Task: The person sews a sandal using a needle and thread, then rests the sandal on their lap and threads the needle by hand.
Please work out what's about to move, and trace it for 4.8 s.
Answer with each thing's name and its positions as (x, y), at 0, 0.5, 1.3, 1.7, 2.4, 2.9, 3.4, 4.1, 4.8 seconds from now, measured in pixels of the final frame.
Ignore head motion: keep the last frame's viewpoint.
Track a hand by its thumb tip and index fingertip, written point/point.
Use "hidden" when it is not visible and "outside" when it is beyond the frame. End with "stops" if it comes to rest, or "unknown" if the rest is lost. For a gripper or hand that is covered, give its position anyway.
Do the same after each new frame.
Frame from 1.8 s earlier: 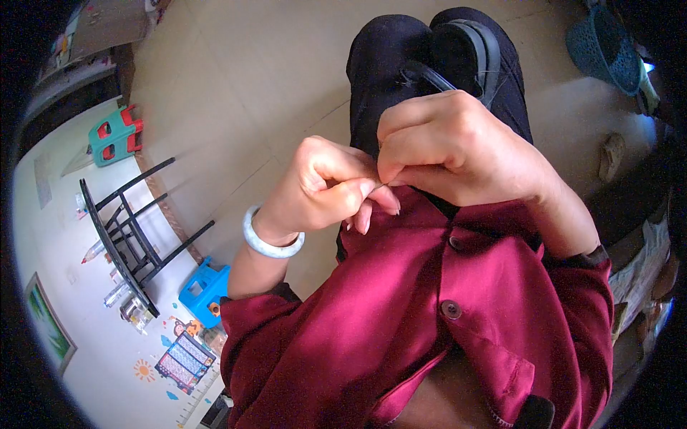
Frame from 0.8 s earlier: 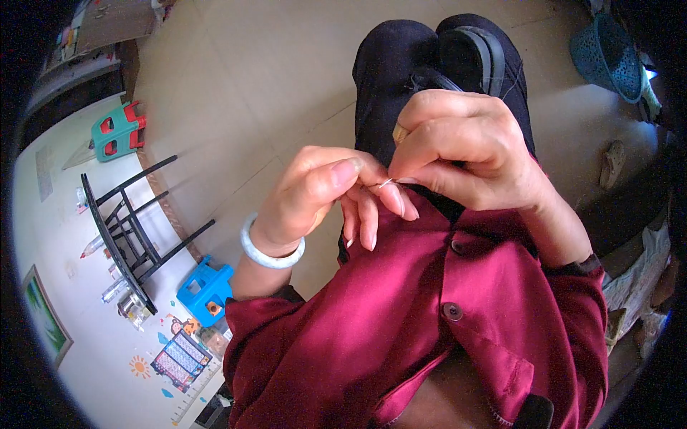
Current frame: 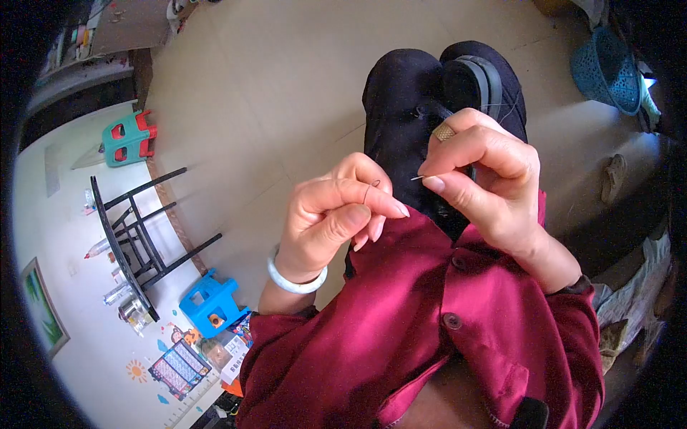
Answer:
sewing needle: (418, 178) (400, 205) (386, 214) (384, 216) (387, 217) (389, 204) (391, 208) (390, 204) (388, 195)
thin dark thread: (367, 194) (381, 212) (377, 221) (376, 222) (374, 222) (376, 211) (376, 212) (375, 207) (376, 200)
left hand: (358, 209)/(396, 213) (370, 233)/(405, 237) (366, 232)/(398, 246) (366, 234)/(396, 248) (379, 267)/(381, 249) (380, 257)/(379, 242) (386, 253)/(381, 240) (381, 251)/(382, 237) (390, 248)/(383, 235)
right hand: (429, 183)/(436, 174) (416, 199)/(420, 189) (413, 208)/(407, 197) (411, 216)/(409, 204) (419, 214)/(411, 202) (417, 210)/(415, 195) (418, 213)/(419, 198) (416, 208)/(417, 192) (414, 199)/(413, 186)

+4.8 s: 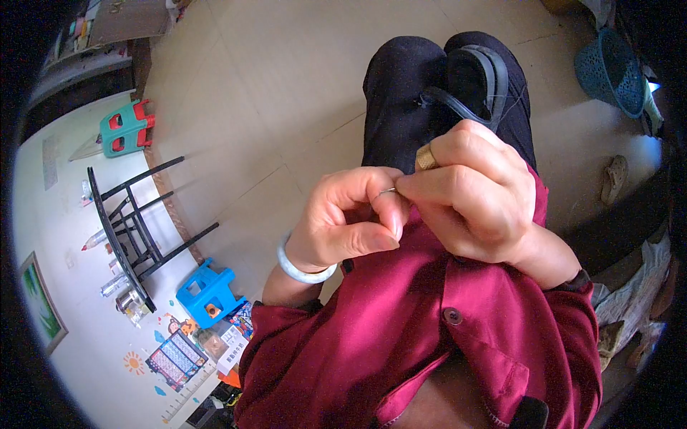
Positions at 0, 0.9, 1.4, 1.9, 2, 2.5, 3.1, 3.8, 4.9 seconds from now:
sewing needle: (390, 190) (393, 200) (394, 206) (394, 219) (392, 219) (393, 217) (392, 213) (389, 215) (394, 217)
thin dark thread: (378, 195) (378, 205) (379, 211) (384, 224) (383, 226) (388, 222) (386, 215) (383, 218) (383, 221)
left hand: (391, 246)/(384, 231) (390, 253)/(385, 238) (354, 230)/(396, 247) (364, 196)/(408, 249) (369, 200)/(409, 245) (374, 221)/(402, 238) (376, 215)/(402, 242) (376, 238)/(387, 244) (396, 257)/(385, 248)
right hand: (417, 194)/(417, 181) (422, 200)/(416, 188) (424, 212)/(416, 195) (424, 216)/(414, 205) (421, 214)/(412, 205) (420, 214)/(415, 201) (418, 207)/(411, 196) (415, 207)/(411, 202) (427, 227)/(420, 207)

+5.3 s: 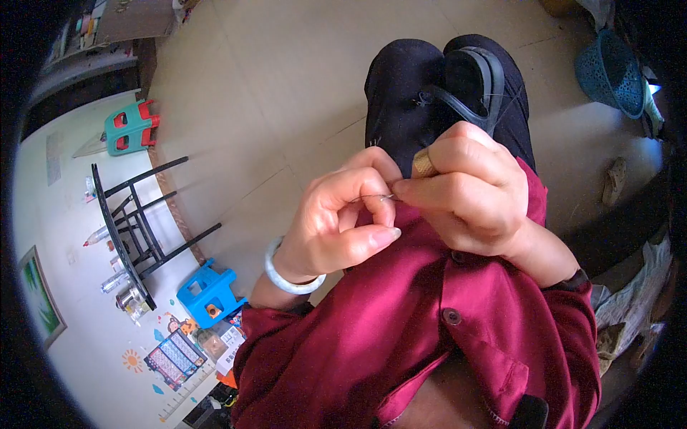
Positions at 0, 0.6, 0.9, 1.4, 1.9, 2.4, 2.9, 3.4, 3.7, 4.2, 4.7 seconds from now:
sewing needle: (388, 196) (438, 145) (458, 152) (425, 157) (443, 157) (425, 160) (419, 156) (420, 155) (416, 159) (418, 172) (420, 174)
thin dark thread: (370, 196) (410, 140) (404, 176) (417, 156) (429, 146) (411, 154) (411, 156) (411, 156) (408, 161) (409, 173) (408, 180)
left hand: (388, 236)/(376, 232) (295, 172)/(347, 211) (327, 165)/(361, 205) (411, 148)/(408, 160) (432, 153)/(424, 160) (385, 151)/(408, 187) (392, 154)/(411, 186) (392, 153)/(410, 186) (390, 156)/(407, 191) (391, 173)/(408, 203) (427, 212)/(409, 204)
right hand: (416, 200)/(412, 184) (449, 148)/(454, 140) (462, 154)/(469, 147) (444, 165)/(449, 154) (458, 158)/(457, 155) (441, 163)/(445, 153) (437, 162)/(446, 150) (437, 160)/(447, 148) (436, 163)/(446, 154) (435, 174)/(445, 163) (440, 176)/(450, 165)

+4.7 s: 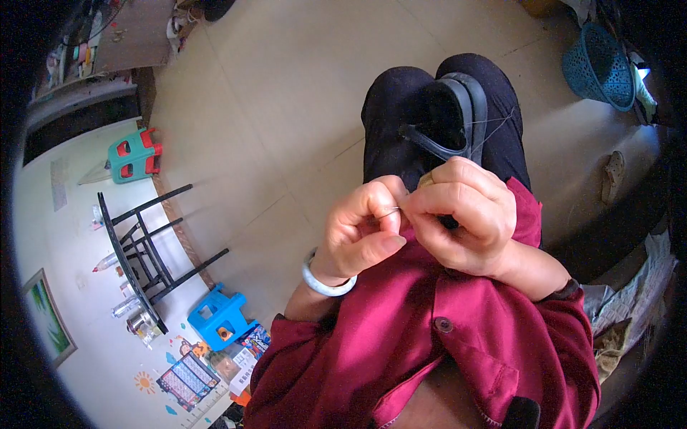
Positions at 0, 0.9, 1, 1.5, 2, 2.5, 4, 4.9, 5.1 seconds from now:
thin dark thread: (382, 217) (382, 216) (382, 215) (382, 213) (377, 216) (377, 212) (380, 201) (382, 216) (381, 216)
left hand: (399, 245)/(386, 237) (361, 220)/(391, 240) (360, 220)/(392, 240) (361, 218)/(390, 240) (400, 257)/(386, 244) (401, 244)/(390, 235) (353, 205)/(388, 229) (360, 221)/(392, 243) (360, 220)/(390, 242)
right hand: (412, 210)/(418, 201) (416, 212)/(417, 206) (416, 210)/(417, 204) (410, 213)/(413, 201) (410, 214)/(412, 200) (411, 214)/(413, 202) (422, 200)/(424, 191) (412, 212)/(412, 203) (409, 218)/(411, 206)

